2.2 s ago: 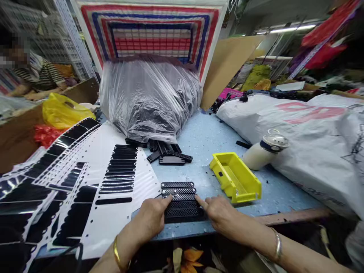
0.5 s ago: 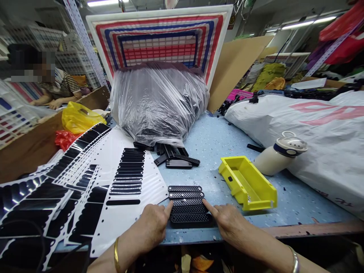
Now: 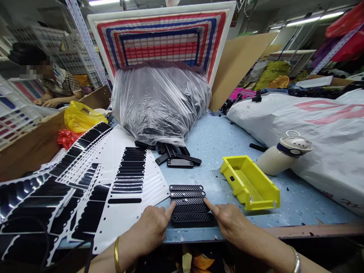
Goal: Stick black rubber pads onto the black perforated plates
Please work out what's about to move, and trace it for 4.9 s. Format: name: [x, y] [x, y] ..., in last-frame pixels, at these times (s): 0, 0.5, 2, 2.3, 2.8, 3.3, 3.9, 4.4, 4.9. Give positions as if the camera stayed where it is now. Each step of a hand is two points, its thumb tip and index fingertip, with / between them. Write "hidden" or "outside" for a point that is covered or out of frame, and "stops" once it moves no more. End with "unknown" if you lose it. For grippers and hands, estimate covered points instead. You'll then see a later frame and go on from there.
left hand: [157, 223]/[175, 204] [153, 219]/[173, 202] [156, 218]/[172, 201] [156, 219]/[173, 206] [179, 203]/[179, 205] [177, 205]/[177, 215] [171, 215]/[181, 208] [166, 224]/[181, 209] [166, 224]/[181, 209]
right hand: [224, 217]/[201, 199] [224, 218]/[201, 199] [223, 218]/[201, 199] [221, 216]/[201, 199] [192, 198]/[186, 200] [202, 199]/[198, 204] [215, 213]/[203, 204] [228, 233]/[204, 210] [233, 237]/[206, 210]

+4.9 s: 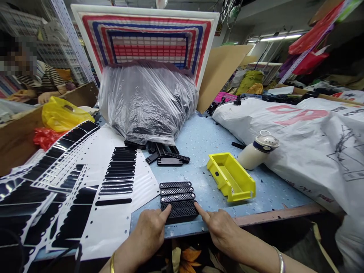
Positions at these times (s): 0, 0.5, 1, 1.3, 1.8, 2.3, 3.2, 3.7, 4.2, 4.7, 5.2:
left hand: [158, 221]/[172, 206] [148, 225]/[165, 206] [151, 220]/[166, 206] [160, 228]/[173, 215] [170, 235]/[181, 214] [172, 232]/[183, 212] [173, 230]/[183, 211] unknown
right hand: [219, 227]/[195, 204] [216, 223]/[195, 203] [198, 204]/[191, 202] [179, 197]/[178, 202] [198, 211]/[192, 213] [214, 226]/[194, 209] [226, 235]/[198, 211] [240, 188]/[234, 188] unknown

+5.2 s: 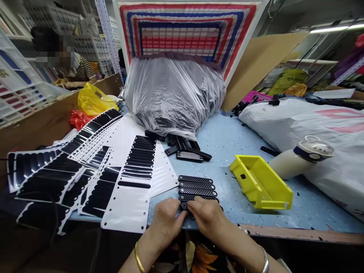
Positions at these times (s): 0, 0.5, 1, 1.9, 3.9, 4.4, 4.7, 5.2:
right hand: [193, 205]/[192, 216] [192, 203]/[191, 214] [198, 210]/[187, 206] [200, 224]/[181, 204] unknown

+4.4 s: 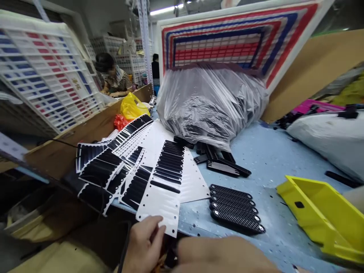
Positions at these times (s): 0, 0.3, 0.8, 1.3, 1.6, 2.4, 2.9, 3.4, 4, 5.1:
white backing sheet of black pads: [166, 182] [166, 182] [161, 183] [167, 198] [170, 194] [166, 173] [165, 178] stops
black rubber pad strip: [166, 187] [166, 187] [159, 191] [167, 203] [169, 201] [206, 179] [236, 215] [247, 236] [239, 239] [231, 220]
black perforated plate: [238, 222] [238, 222] [238, 222] [238, 222] [238, 222] [238, 222] [238, 222] [238, 222] [238, 222] [233, 229]
left hand: [155, 220]/[157, 216] [132, 197]/[133, 190] [141, 191]/[140, 186] [154, 204]/[155, 201] [161, 202]/[163, 202] [147, 175]/[151, 171] [200, 186]/[199, 203] [222, 218]/[213, 212] [227, 228]/[219, 222] [211, 228]/[212, 214]

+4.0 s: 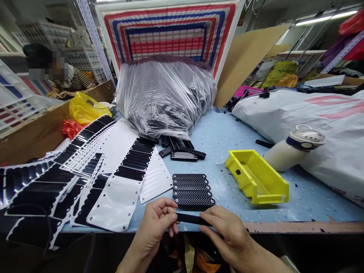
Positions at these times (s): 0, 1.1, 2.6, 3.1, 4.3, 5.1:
black rubber pad strip: [192, 219] [191, 203] [187, 208] stops
black perforated plate: [195, 202] [192, 210] [188, 213] stops
left hand: [181, 213]/[178, 208] [175, 215]/[177, 201] [175, 213]/[180, 209] stops
right hand: [206, 221]/[198, 220] [211, 211]/[203, 207] [202, 209]/[197, 214] [201, 209]/[197, 216] [202, 207]/[200, 216] [201, 211]/[199, 217]

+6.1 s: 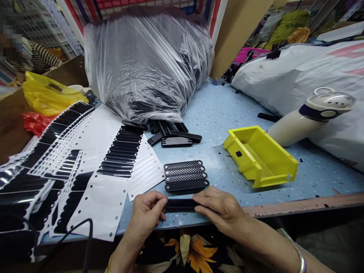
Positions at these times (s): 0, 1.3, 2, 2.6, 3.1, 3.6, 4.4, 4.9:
white backing sheet of black pads: [111, 178] [111, 178] [111, 178] [111, 178] [111, 178] [119, 174] [115, 204] [110, 220]
black rubber pad strip: [181, 203] [191, 209] [187, 210] [187, 214] [174, 214] stops
black perforated plate: [182, 209] [192, 215] [188, 216] [188, 221] [173, 219] stops
left hand: [170, 198]/[168, 203] [172, 206]/[168, 198] [179, 211]/[174, 209] [184, 207]/[174, 206] [143, 194]/[147, 193] [109, 183]/[99, 178] [81, 214]/[98, 210] [86, 229]/[100, 223]
right hand: [197, 205]/[189, 203] [217, 208]/[215, 204] [195, 196]/[199, 199] [200, 190]/[202, 200] unknown

